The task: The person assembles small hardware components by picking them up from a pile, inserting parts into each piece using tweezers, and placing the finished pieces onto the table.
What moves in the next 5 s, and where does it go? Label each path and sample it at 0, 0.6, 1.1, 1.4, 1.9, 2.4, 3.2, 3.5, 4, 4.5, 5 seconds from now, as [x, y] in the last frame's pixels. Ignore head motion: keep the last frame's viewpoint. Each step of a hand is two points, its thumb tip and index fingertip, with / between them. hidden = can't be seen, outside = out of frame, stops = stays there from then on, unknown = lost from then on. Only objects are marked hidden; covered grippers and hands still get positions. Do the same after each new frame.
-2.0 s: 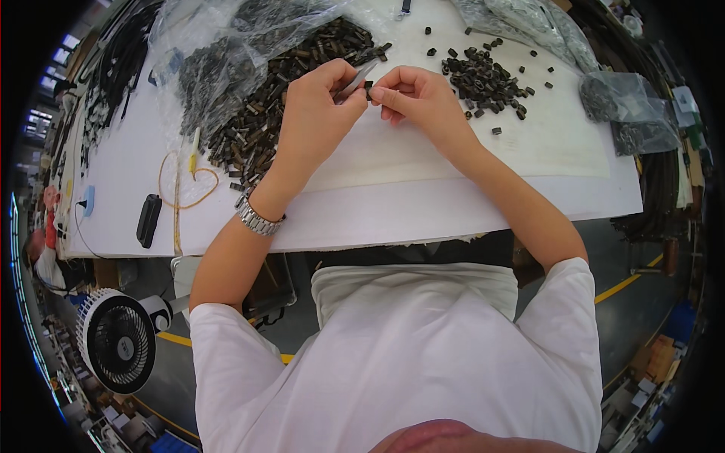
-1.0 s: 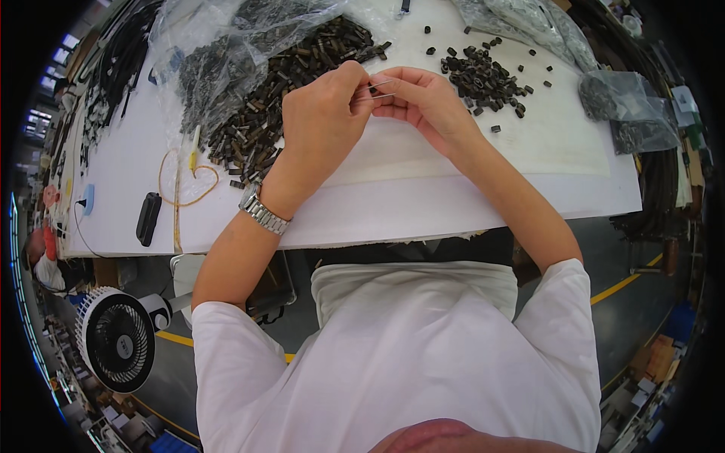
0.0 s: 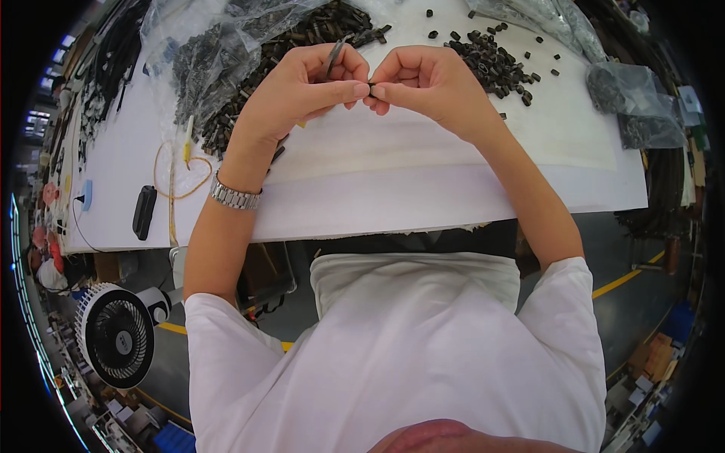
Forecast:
metal tweezers with yellow end: [326, 70] [335, 69] [316, 71] [336, 75] [334, 63] [310, 67] [326, 67] [330, 70] [355, 65] [358, 75] [360, 74]
small dark loop piece: [372, 89] [369, 90] [367, 47] [388, 74] [379, 63] [363, 68] [363, 65] [364, 66] [386, 50] [383, 57] [384, 58]
left hand: [365, 88]/[359, 83] [375, 87]/[361, 85] [353, 46]/[360, 51] [374, 71]/[386, 66] [372, 67]/[368, 61] [356, 63]/[357, 69] [358, 66]/[356, 69] [356, 66]/[349, 68] [362, 71]/[366, 69] [367, 80]/[367, 78] [364, 76]/[362, 76]
right hand: [378, 92]/[379, 93] [381, 87]/[386, 83] [380, 51]/[385, 43] [399, 74]/[389, 61] [391, 68]/[377, 54] [378, 68]/[365, 67] [375, 69]/[365, 61] [376, 69]/[367, 62] [394, 53]/[392, 48] [388, 66]/[391, 56] [383, 66]/[388, 55]

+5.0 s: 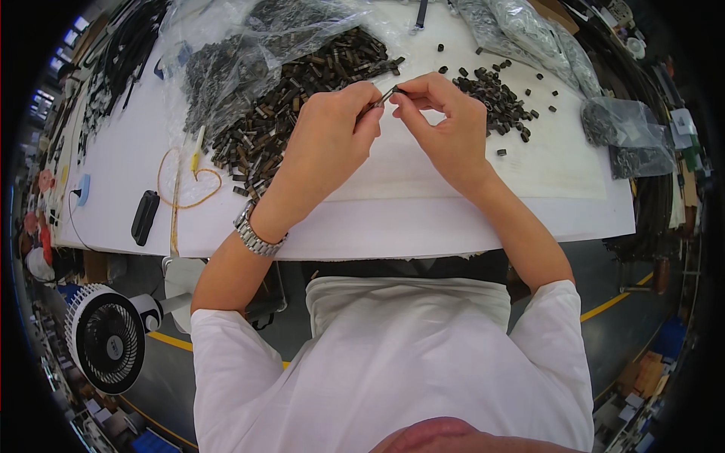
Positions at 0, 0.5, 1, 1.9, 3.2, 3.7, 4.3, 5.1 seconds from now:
metal tweezers with yellow end: [375, 105] [375, 108] [367, 103] [366, 119] [371, 113] [375, 95] [380, 101] [382, 106]
small dark loop piece: [399, 92] [394, 93] [382, 101] [382, 116] [397, 110] [403, 86] [402, 94] [398, 101]
left hand: [379, 108]/[376, 106] [380, 112]/[387, 105] [367, 101]/[368, 106] [370, 124]/[365, 139] [375, 115]/[372, 121] [375, 103]/[372, 107] [379, 106]/[375, 99] [377, 108]/[373, 113]
right hand: [398, 99]/[403, 89] [397, 101]/[398, 86] [392, 104]/[386, 92] [395, 109]/[379, 115] [411, 103]/[394, 106] [413, 91]/[404, 84] [406, 106]/[409, 91] [398, 108]/[404, 95]

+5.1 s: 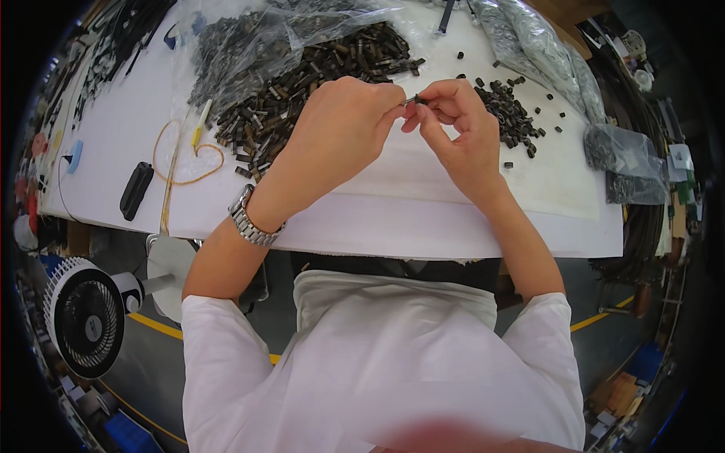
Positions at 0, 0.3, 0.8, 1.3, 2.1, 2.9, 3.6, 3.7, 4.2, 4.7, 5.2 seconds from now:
metal tweezers with yellow end: [403, 103] [406, 103] [400, 111] [371, 76] [373, 87] [372, 83] [367, 88] [370, 87] [365, 91] [401, 108] [401, 115]
small dark loop piece: [420, 101] [419, 100] [416, 111] [426, 97] [412, 100] [419, 94] [417, 103] [417, 101] [419, 95] [418, 102] [411, 113]
left hand: [399, 105]/[393, 109] [401, 108]/[394, 111] [392, 105]/[384, 110] [400, 84]/[391, 89] [395, 95]/[393, 93] [409, 84]/[409, 87] [408, 100]/[407, 95] [410, 101]/[410, 96] [406, 98]/[395, 97] [406, 112]/[402, 130] [407, 118]/[392, 138]
right hand: [419, 108]/[427, 96] [418, 108]/[429, 99] [422, 110]/[422, 105] [437, 96]/[424, 92] [427, 97]/[416, 97] [422, 106]/[421, 93] [429, 104]/[415, 92] [433, 104]/[417, 92] [430, 101]/[420, 88] [430, 102]/[419, 94] [424, 110]/[410, 108]

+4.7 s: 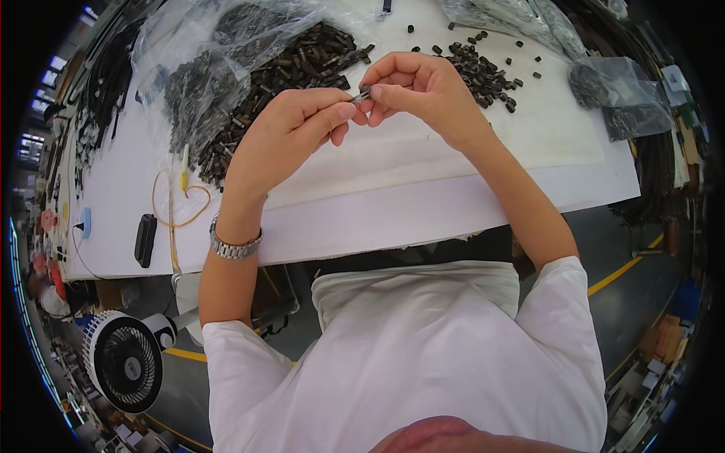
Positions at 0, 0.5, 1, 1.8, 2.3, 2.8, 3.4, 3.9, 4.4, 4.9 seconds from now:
metal tweezers with yellow end: [349, 103] [351, 110] [339, 110] [287, 58] [320, 84] [303, 84] [305, 93] [354, 85] [379, 71] [400, 92]
small dark loop piece: hidden hidden hidden [321, 105] [345, 96] [341, 88] [344, 101] hidden hidden hidden
left hand: [353, 106]/[359, 124] [356, 111]/[351, 134] [346, 95]/[349, 135] [306, 55]/[313, 66] [339, 82]/[341, 77] [330, 78]/[334, 78] [335, 94]/[340, 95] [360, 98]/[347, 104] [374, 89]/[366, 89] [383, 98]/[375, 90]
right hand: [377, 88]/[366, 83] [372, 98]/[361, 99] [361, 105]/[359, 97] [332, 117]/[337, 110] [354, 94]/[353, 100] [355, 81]/[342, 78] [351, 89]/[344, 90] [368, 85]/[367, 92] [395, 73]/[389, 78] [412, 71]/[401, 67]

